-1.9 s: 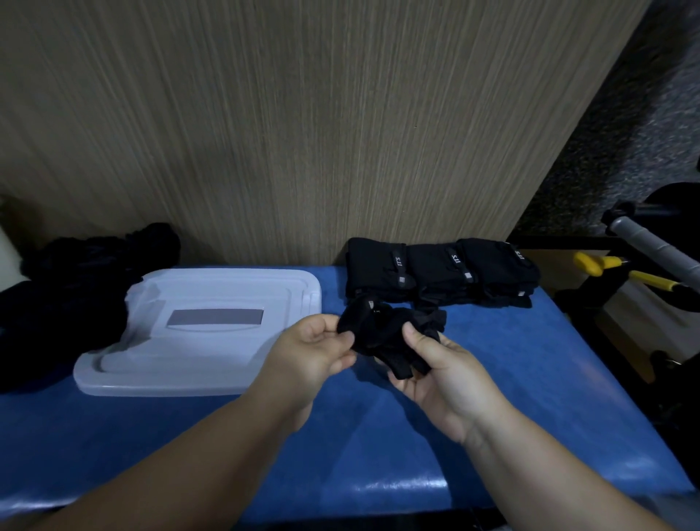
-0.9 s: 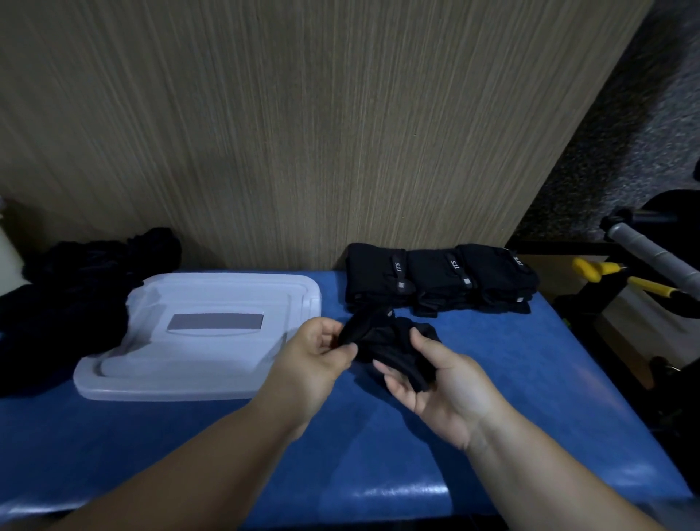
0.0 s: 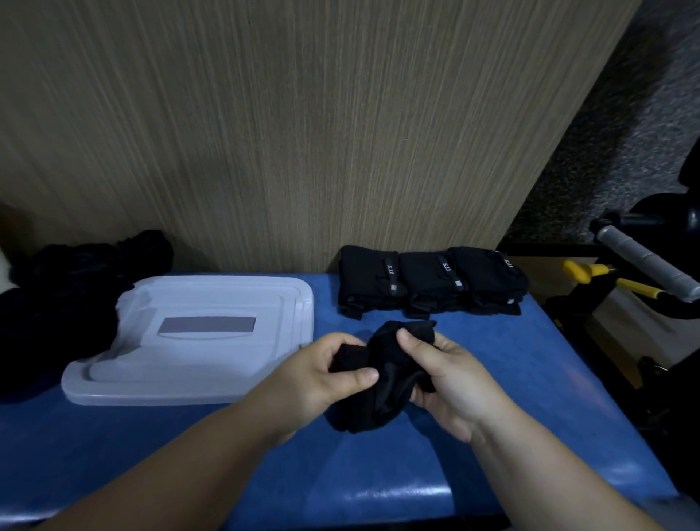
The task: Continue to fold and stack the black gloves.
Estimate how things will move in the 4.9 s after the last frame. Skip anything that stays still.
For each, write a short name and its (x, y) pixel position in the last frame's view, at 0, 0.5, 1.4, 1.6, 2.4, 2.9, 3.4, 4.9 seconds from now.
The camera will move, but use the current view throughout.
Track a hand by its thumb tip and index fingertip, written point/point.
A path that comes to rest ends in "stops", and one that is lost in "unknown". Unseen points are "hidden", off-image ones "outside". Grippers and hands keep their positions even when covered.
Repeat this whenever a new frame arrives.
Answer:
black fingerless glove: (383, 376) (393, 372) (381, 374) (379, 381) (385, 395) (398, 394) (478, 381) (488, 370)
left hand: (382, 374)/(373, 354) (372, 386)/(370, 362) (359, 364)/(353, 347) (358, 368)/(338, 318) (376, 395)/(374, 345) (391, 391)/(388, 346) (475, 384)/(465, 344) (52, 344)/(15, 309)
right hand: (397, 333)/(384, 333) (416, 328)/(414, 329) (396, 358)/(395, 318) (394, 360)/(411, 305) (387, 396)/(400, 343) (416, 368)/(404, 342) (499, 360)/(492, 327) (136, 332)/(138, 313)

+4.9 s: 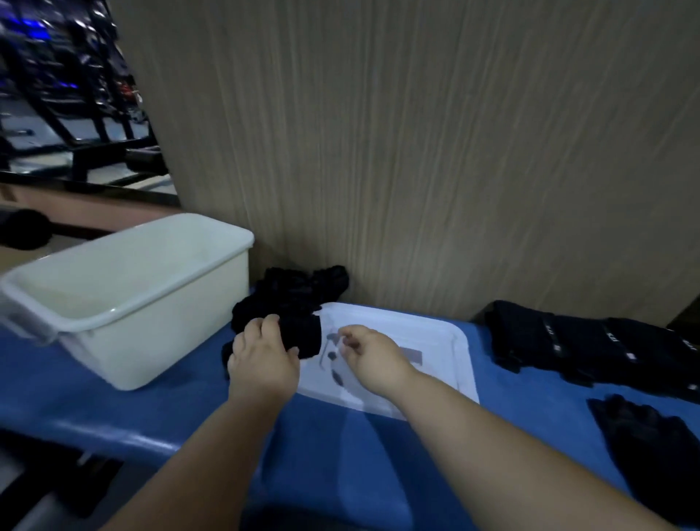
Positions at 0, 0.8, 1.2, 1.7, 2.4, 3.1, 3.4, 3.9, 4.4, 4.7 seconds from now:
black fingerless glove: (295, 334) (409, 355) (505, 385) (523, 386) (552, 409) (531, 401) (544, 402) (540, 394) (568, 397) (549, 405)
left hand: (293, 343)/(271, 312) (398, 334)/(393, 338) (498, 380)/(491, 381) (509, 393)/(514, 379) (532, 419)/(532, 401) (495, 390)/(492, 391) (509, 398)/(505, 400) (516, 387)/(504, 391) (548, 382)/(527, 407) (523, 383)/(529, 391)
right hand: (344, 345)/(339, 330) (418, 356)/(418, 337) (512, 410)/(515, 388) (528, 391)/(528, 381) (548, 417)/(563, 411) (536, 410)/(554, 408) (553, 403)/(580, 409) (537, 423)/(539, 400) (553, 400)/(564, 398) (544, 414)/(546, 397)

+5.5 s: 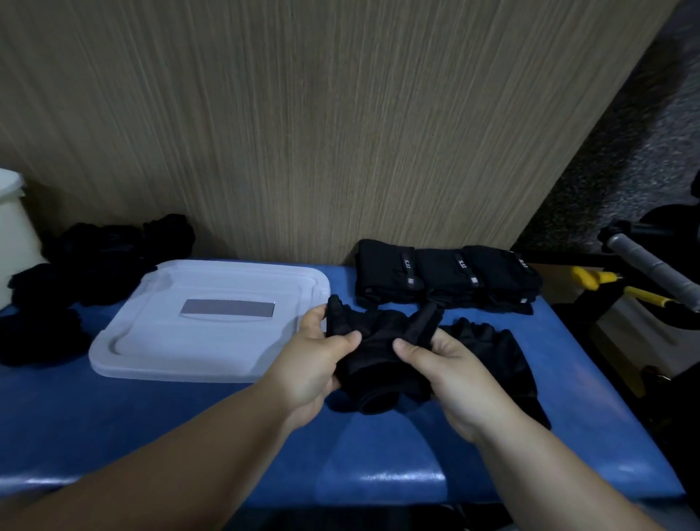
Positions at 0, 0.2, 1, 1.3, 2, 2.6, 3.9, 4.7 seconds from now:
black fingerless glove: (502, 361) (502, 361) (502, 361) (502, 361) (490, 378) (476, 376) (402, 367) (402, 374)
black fingerless glove: (380, 356) (388, 351) (398, 378) (393, 379) (402, 381) (396, 379) (395, 406) (398, 410)
left hand: (360, 331)/(349, 302) (360, 319)/(340, 293) (388, 363)/(395, 338) (390, 389)/(395, 345) (384, 392)/(408, 358) (387, 390)/(409, 357) (371, 362)/(362, 345) (383, 382)/(398, 346)
right hand: (394, 342)/(384, 333) (403, 343)/(395, 326) (419, 360)/(436, 351) (408, 375)/(408, 360) (479, 346)/(488, 333) (475, 355)/(472, 346) (415, 360)/(416, 324) (412, 371)/(401, 337)

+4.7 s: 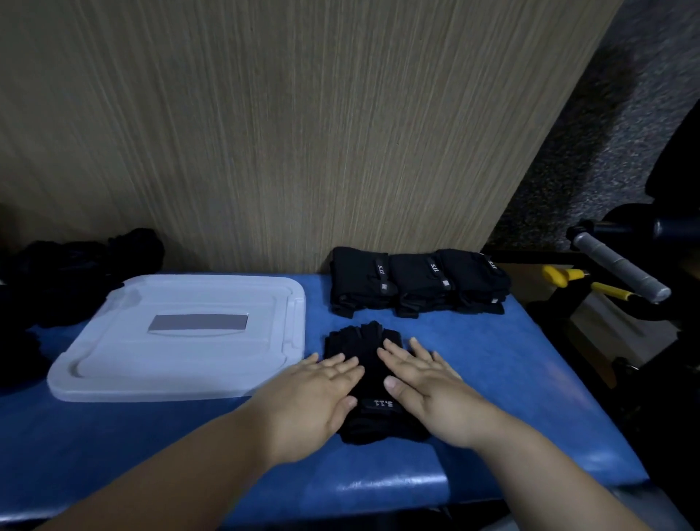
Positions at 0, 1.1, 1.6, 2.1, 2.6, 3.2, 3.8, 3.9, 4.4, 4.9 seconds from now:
black fingerless glove: (372, 380) (384, 359) (374, 369) (375, 373) (364, 377) (373, 376) (365, 368) (368, 364) (380, 307) (377, 245)
black fingerless glove: (374, 416) (383, 370) (373, 376) (375, 379) (364, 383) (373, 382) (365, 376) (367, 372) (380, 315) (377, 253)
left hand: (357, 389)/(372, 352) (359, 364)/(361, 368) (352, 365)/(334, 312) (351, 380)/(369, 348) (355, 409)/(357, 340) (338, 387)/(354, 338) (356, 363)/(335, 333) (359, 360)/(336, 327) (367, 308)/(364, 268) (369, 248)/(371, 227)
right hand: (386, 376)/(376, 343) (389, 394)/(388, 358) (390, 360)/(399, 341) (389, 351)/(406, 321) (380, 367)/(377, 327) (395, 341)/(390, 313) (368, 369)/(387, 338) (369, 366)/(387, 343) (395, 300)/(405, 282) (387, 238)/(407, 219)

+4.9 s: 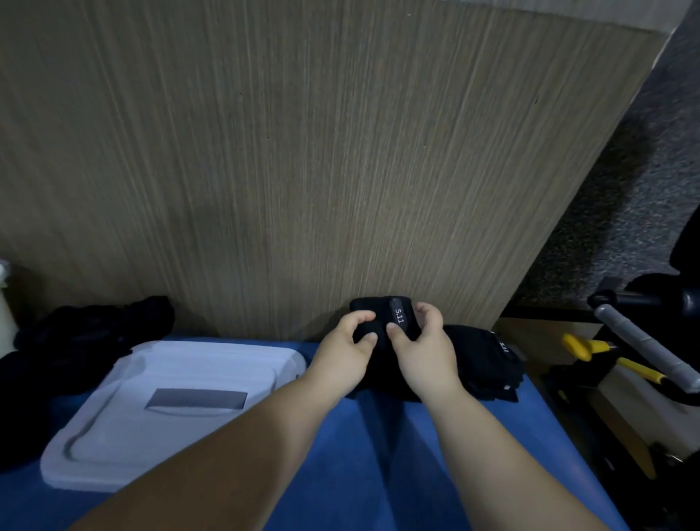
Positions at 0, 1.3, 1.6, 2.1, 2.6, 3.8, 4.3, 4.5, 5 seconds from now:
black fingerless glove: (382, 326) (365, 346) (368, 344) (366, 341) (373, 336) stops
black fingerless glove: (382, 334) (365, 353) (368, 351) (366, 348) (373, 344) stops
black fingerless glove: hidden hidden hidden hidden hidden (111, 367) (300, 440) (343, 449) (341, 454)
left hand: (372, 331)/(376, 308) (361, 340)/(360, 320) (361, 336)/(363, 317) (346, 330)/(345, 308) (129, 375)/(127, 360) (92, 353)/(95, 334) (295, 452)/(286, 405) (334, 434)/(322, 408) (327, 418)/(324, 417)
right hand: (391, 321)/(413, 301) (372, 344)/(374, 321) (380, 339)/(376, 319) (380, 320)/(380, 305) (218, 364)/(208, 353) (125, 359)/(125, 330) (315, 467)/(307, 423) (364, 470)/(352, 435) (366, 481)/(355, 448)

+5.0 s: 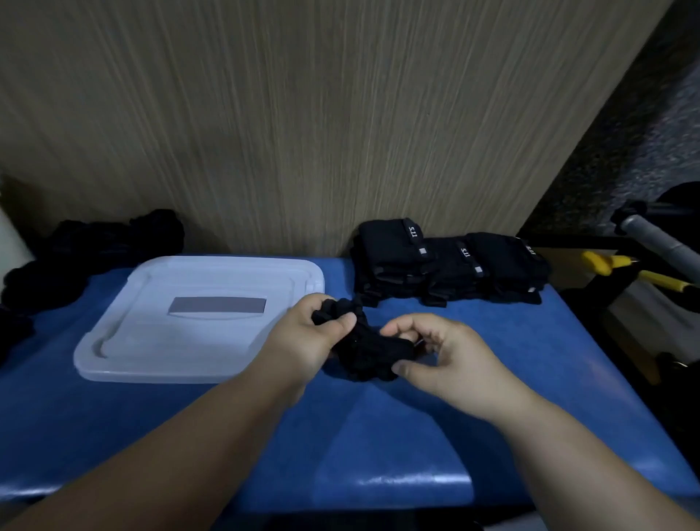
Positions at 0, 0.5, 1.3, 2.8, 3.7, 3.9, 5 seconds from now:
black fingerless glove: (366, 345) (363, 355) (365, 349) (378, 340) (380, 337) (386, 334) (376, 341)
left hand: (351, 315)/(347, 314) (353, 320)/(350, 318) (342, 306)/(336, 304) (369, 346)/(368, 336) (357, 334)/(343, 338) (362, 340)/(340, 348) (348, 333)/(360, 308)
right hand: (393, 367)/(382, 336) (381, 384)/(385, 364) (392, 369)/(397, 367) (408, 352)/(380, 327) (406, 350)/(410, 344) (417, 347)/(425, 343) (407, 304)/(397, 326)

